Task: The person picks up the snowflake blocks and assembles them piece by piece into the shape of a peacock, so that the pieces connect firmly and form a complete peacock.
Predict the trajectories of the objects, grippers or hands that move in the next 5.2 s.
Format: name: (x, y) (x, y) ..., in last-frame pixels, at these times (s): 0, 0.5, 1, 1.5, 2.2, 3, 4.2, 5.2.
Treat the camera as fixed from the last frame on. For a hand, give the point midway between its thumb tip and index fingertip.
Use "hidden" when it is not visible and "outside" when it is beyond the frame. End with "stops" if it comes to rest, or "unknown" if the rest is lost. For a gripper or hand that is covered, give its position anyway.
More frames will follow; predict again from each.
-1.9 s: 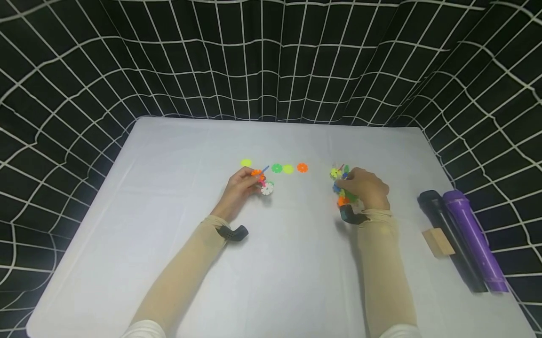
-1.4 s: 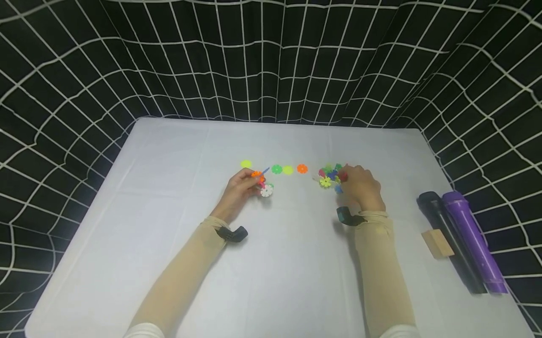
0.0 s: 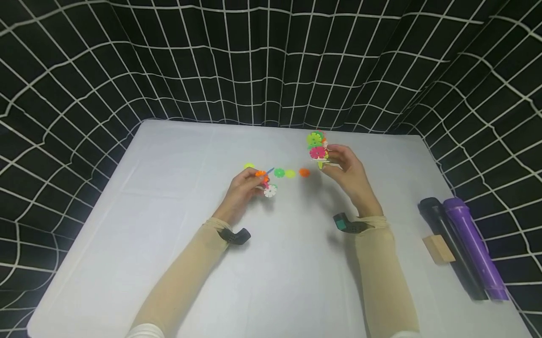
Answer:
large multicolored snowflake block assembly: (318, 150) (301, 153) (294, 157) (292, 159) (287, 160) (298, 159) (344, 165) (344, 169)
small white, orange and blue snowflake cluster: (267, 183) (273, 176) (271, 177) (271, 178) (270, 178) (282, 169) hidden hidden
left hand: (268, 178) (275, 169) (275, 170) (274, 170) (275, 171) (267, 163) (265, 168) (262, 169)
right hand: (329, 157) (303, 158) (296, 163) (296, 166) (294, 167) (302, 169) (354, 167) (397, 163)

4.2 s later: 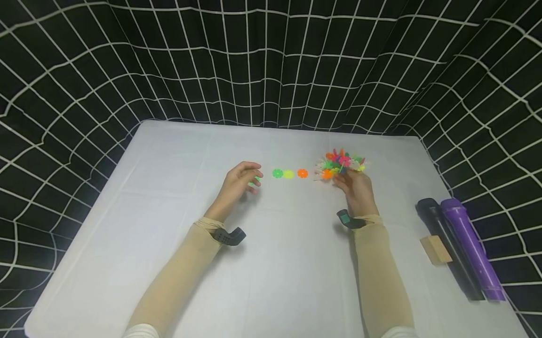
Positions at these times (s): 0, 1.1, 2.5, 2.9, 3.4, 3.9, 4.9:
yellow snowflake block: (289, 175) (289, 175) (287, 180) (275, 190) (274, 192) (272, 195) (271, 199)
green snowflake block: (257, 179) (254, 179) (253, 180) (265, 188) (269, 192) (269, 194) (269, 200)
left hand: (263, 169) (260, 169) (262, 181) (272, 184) (273, 188) (274, 191) (275, 195)
right hand: (352, 168) (394, 164) (291, 182) (281, 190) (279, 194) (282, 196) (282, 200)

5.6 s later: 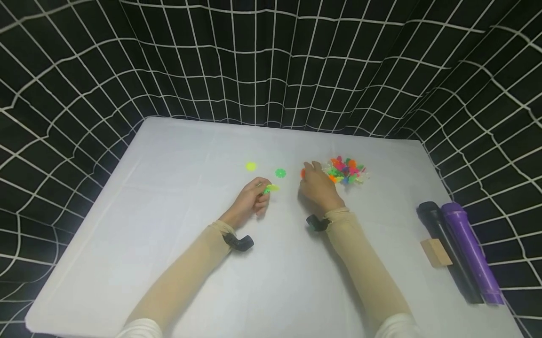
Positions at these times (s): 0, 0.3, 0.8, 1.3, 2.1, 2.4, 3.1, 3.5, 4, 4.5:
yellow snowflake block: (272, 188) (269, 184) (268, 178) (269, 178) (268, 195) (269, 195) (269, 196) (268, 196) (263, 197) (260, 190)
orange snowflake block: (303, 174) (297, 178) (285, 194) (287, 203) (272, 208) (272, 209) (263, 210) (265, 210) (261, 209) (260, 205)
green snowflake block: (280, 173) (280, 173) (280, 173) (280, 173) (280, 173) (280, 173) (280, 173) (280, 173) (281, 187) (278, 211)
green snowflake block: (267, 191) (263, 188) (265, 185) (264, 187) (263, 202) (265, 202) (261, 199) (261, 198) (259, 196) (256, 195)
left hand: (274, 185) (271, 183) (270, 184) (270, 190) (267, 208) (269, 209) (266, 205) (268, 204) (263, 200) (259, 200)
right hand: (310, 171) (308, 180) (293, 196) (294, 207) (278, 213) (278, 214) (272, 210) (291, 171) (287, 187) (285, 211)

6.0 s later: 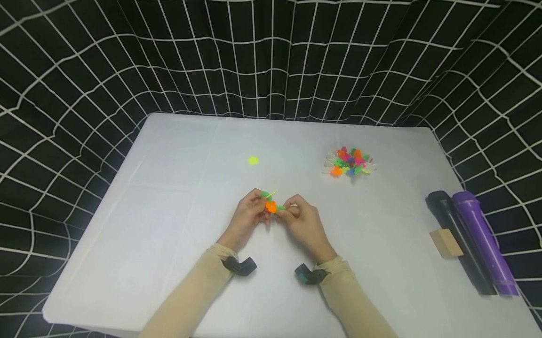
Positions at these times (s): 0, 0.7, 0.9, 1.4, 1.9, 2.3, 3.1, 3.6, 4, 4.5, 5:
yellow snowflake block: (271, 193) (259, 186) (259, 188) (256, 187) (256, 185) (255, 185) (260, 184) (266, 187) (271, 190) stops
yellow snowflake block: (253, 161) (253, 161) (253, 161) (251, 160) (258, 167) (261, 169) (282, 195) (277, 203) (277, 206) (277, 209) (273, 210)
orange snowflake block: (271, 207) (259, 200) (258, 201) (257, 200) (256, 199) (256, 199) (264, 196) (269, 199) stops
green snowflake block: (281, 208) (268, 205) (267, 206) (266, 204) (267, 203) (266, 202) (273, 195) hidden hidden hidden hidden
green snowflake block: (265, 195) hidden hidden hidden hidden hidden (256, 188) (259, 192) (262, 195) (267, 195) (263, 191)
left hand: (273, 199) (260, 194) (260, 193) (258, 192) (260, 189) (259, 188) (266, 191) (271, 196) stops
right hand: (287, 211) (286, 185) (275, 166) (259, 156) (263, 166) (267, 171) (288, 200) (284, 206) (283, 209) (284, 208) (338, 165)

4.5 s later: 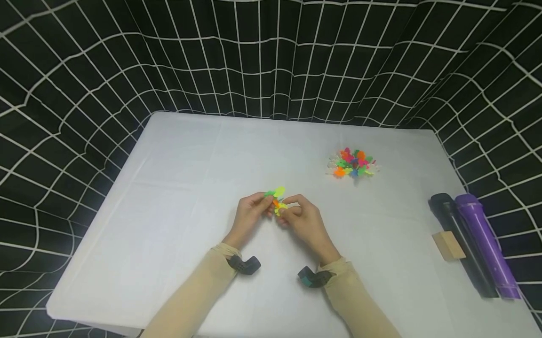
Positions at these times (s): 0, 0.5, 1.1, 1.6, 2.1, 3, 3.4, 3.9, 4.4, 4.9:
large multicolored snowflake block assembly: (353, 163) (353, 163) (347, 165) (349, 166) (341, 162) (311, 202) (308, 206) (306, 208) (304, 209) (300, 210)
yellow snowflake block: (279, 192) (276, 190) (275, 191) (277, 190) (273, 189) (291, 200) (291, 202) stops
yellow snowflake block: (280, 208) (276, 210) (275, 211) (276, 210) (274, 209) (281, 220) (280, 222) (280, 220) stops
green snowflake block: (270, 194) (267, 191) (267, 191) (267, 191) (265, 190) (279, 198) stops
left hand: (279, 200) (277, 198) (277, 198) (277, 198) (275, 197) (288, 204) stops
right hand: (287, 208) (342, 166) (352, 165) (354, 167) (341, 160) (315, 203) (312, 205) (311, 202) (308, 203) (307, 203)

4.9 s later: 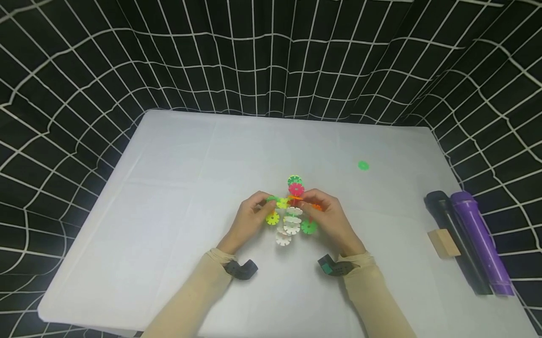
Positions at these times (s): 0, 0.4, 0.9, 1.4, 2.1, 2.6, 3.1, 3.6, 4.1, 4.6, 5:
large multicolored snowflake block assembly: (296, 209) (302, 195) (312, 180) (306, 182) stops
yellow snowflake block: (272, 218) (283, 195) hidden hidden hidden hidden hidden hidden hidden hidden hidden
green snowflake block: (272, 198) (290, 179) hidden hidden hidden hidden hidden hidden hidden hidden hidden
green snowflake block: (363, 165) (363, 165) (363, 165) (363, 165) (363, 165) (360, 165) (355, 166) (344, 170) (334, 178) (341, 174) (334, 163)
left hand: (282, 203) (270, 194) (271, 197) stops
right hand: (302, 203) (316, 191) (318, 187) (312, 192) (367, 173) (370, 166) (358, 167) (353, 167) (344, 178) (351, 168) (344, 158)

